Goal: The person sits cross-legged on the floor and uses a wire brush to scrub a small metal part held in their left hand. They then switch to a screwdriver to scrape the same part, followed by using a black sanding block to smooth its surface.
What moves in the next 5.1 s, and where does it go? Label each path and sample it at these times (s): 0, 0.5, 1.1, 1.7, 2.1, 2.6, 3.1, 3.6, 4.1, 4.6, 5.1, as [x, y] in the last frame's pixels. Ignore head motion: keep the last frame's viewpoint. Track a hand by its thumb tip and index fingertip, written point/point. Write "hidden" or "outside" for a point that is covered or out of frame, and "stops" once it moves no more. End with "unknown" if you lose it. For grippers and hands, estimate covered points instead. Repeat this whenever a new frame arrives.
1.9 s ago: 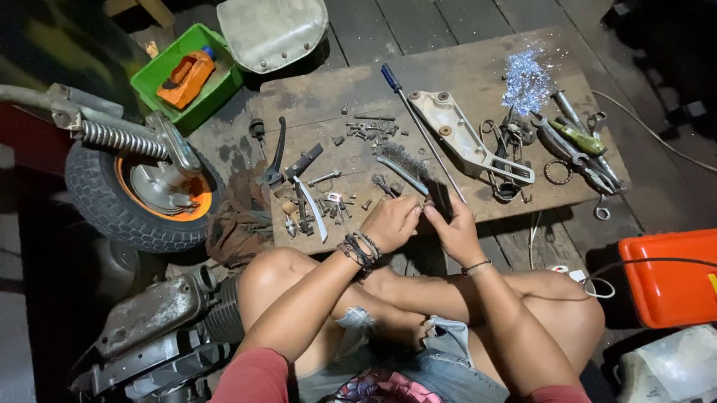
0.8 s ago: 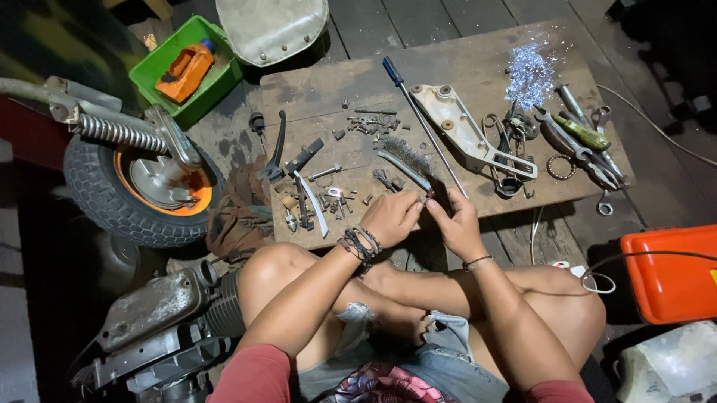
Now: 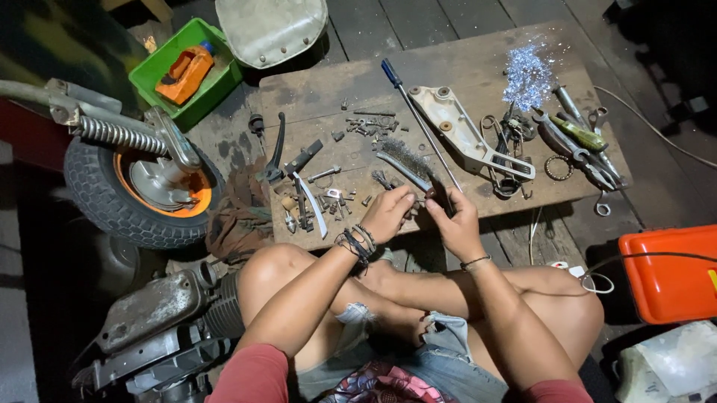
left hand: [409, 198]/[409, 213] [410, 196]/[410, 212] [413, 196]/[407, 216] [416, 199]/[404, 218] [417, 200]/[404, 219] [411, 195]/[405, 213] [416, 202]/[413, 214] [422, 205]/[411, 215] [416, 197]/[407, 212] [410, 197]/[407, 211] [419, 206]/[407, 219]

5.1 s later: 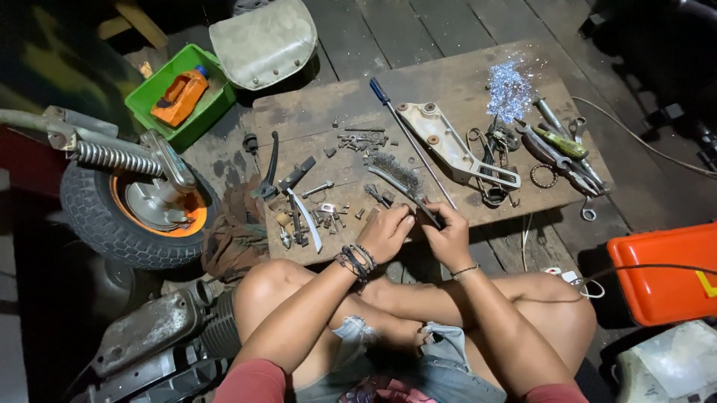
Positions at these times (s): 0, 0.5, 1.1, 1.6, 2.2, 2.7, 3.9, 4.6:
left hand: [410, 216]/[399, 230] [410, 219]/[399, 231] [405, 214]/[401, 224] [411, 221]/[401, 228] [412, 222]/[402, 227] [412, 222]/[403, 229] [401, 204]/[396, 221] [402, 206]/[399, 217]

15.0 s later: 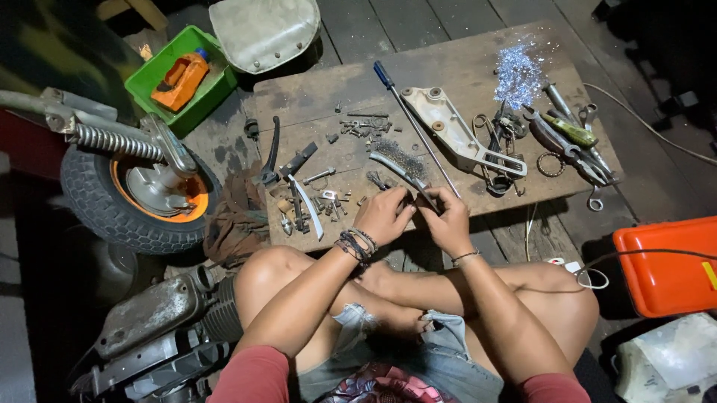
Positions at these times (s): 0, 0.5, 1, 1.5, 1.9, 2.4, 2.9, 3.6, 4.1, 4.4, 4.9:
black sanding piece: [428, 200] [428, 200] [428, 200] [429, 200] [429, 199] [428, 198] [431, 194] [428, 197] [429, 193] [428, 196] [462, 191]
small metal bolt: [411, 201] [411, 201] [412, 201] [411, 202] [410, 200] [410, 196] [413, 197] [413, 198] [414, 199] [413, 199] [345, 172]
left hand: [409, 207]/[401, 207] [410, 208]/[400, 207] [410, 208]/[400, 207] [410, 206]/[400, 208] [410, 206]/[401, 205] [407, 202]/[400, 202] [410, 202]/[410, 195] [409, 196]/[400, 204] [410, 198]/[402, 204] [411, 197]/[402, 205] [349, 173]/[345, 173]
right hand: [421, 205]/[422, 196] [419, 205]/[422, 197] [420, 204]/[423, 197] [421, 207]/[423, 196] [420, 204]/[423, 196] [421, 205]/[422, 198] [422, 199]/[424, 201] [421, 203]/[420, 196] [420, 198]/[424, 204] [419, 204]/[419, 200] [455, 203]/[461, 186]

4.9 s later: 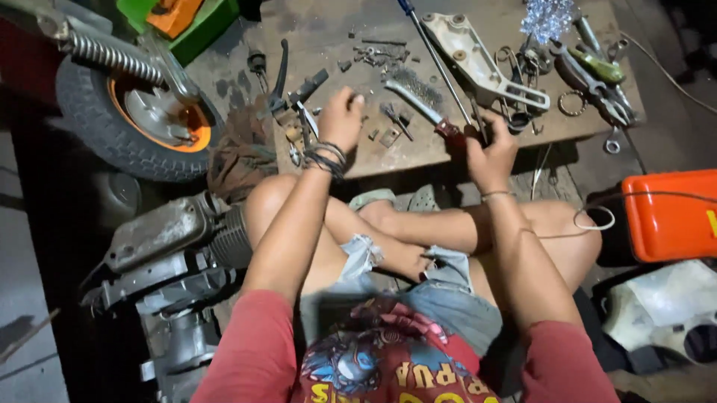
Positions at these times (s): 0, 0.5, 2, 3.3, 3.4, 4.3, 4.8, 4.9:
black sanding piece: [479, 121] [467, 112] [438, 69] [457, 79] [451, 95] [425, 120] [428, 113] [416, 120]
long thin metal bolt: hidden hidden hidden [332, 100] [334, 106] [383, 126] stops
left hand: [361, 100]/[357, 101] [355, 120]/[348, 118] [389, 87]/[380, 71] [367, 102]/[361, 102] [377, 112]/[370, 109] [389, 129]/[387, 120] [385, 132]/[383, 126] [387, 135]/[385, 128]
right hand: [471, 134]/[479, 116] [462, 127]/[467, 114] [421, 93]/[428, 82] [446, 103]/[456, 94] [444, 117]/[453, 103] [433, 142]/[433, 131] [437, 132]/[441, 124] [430, 136]/[427, 121]

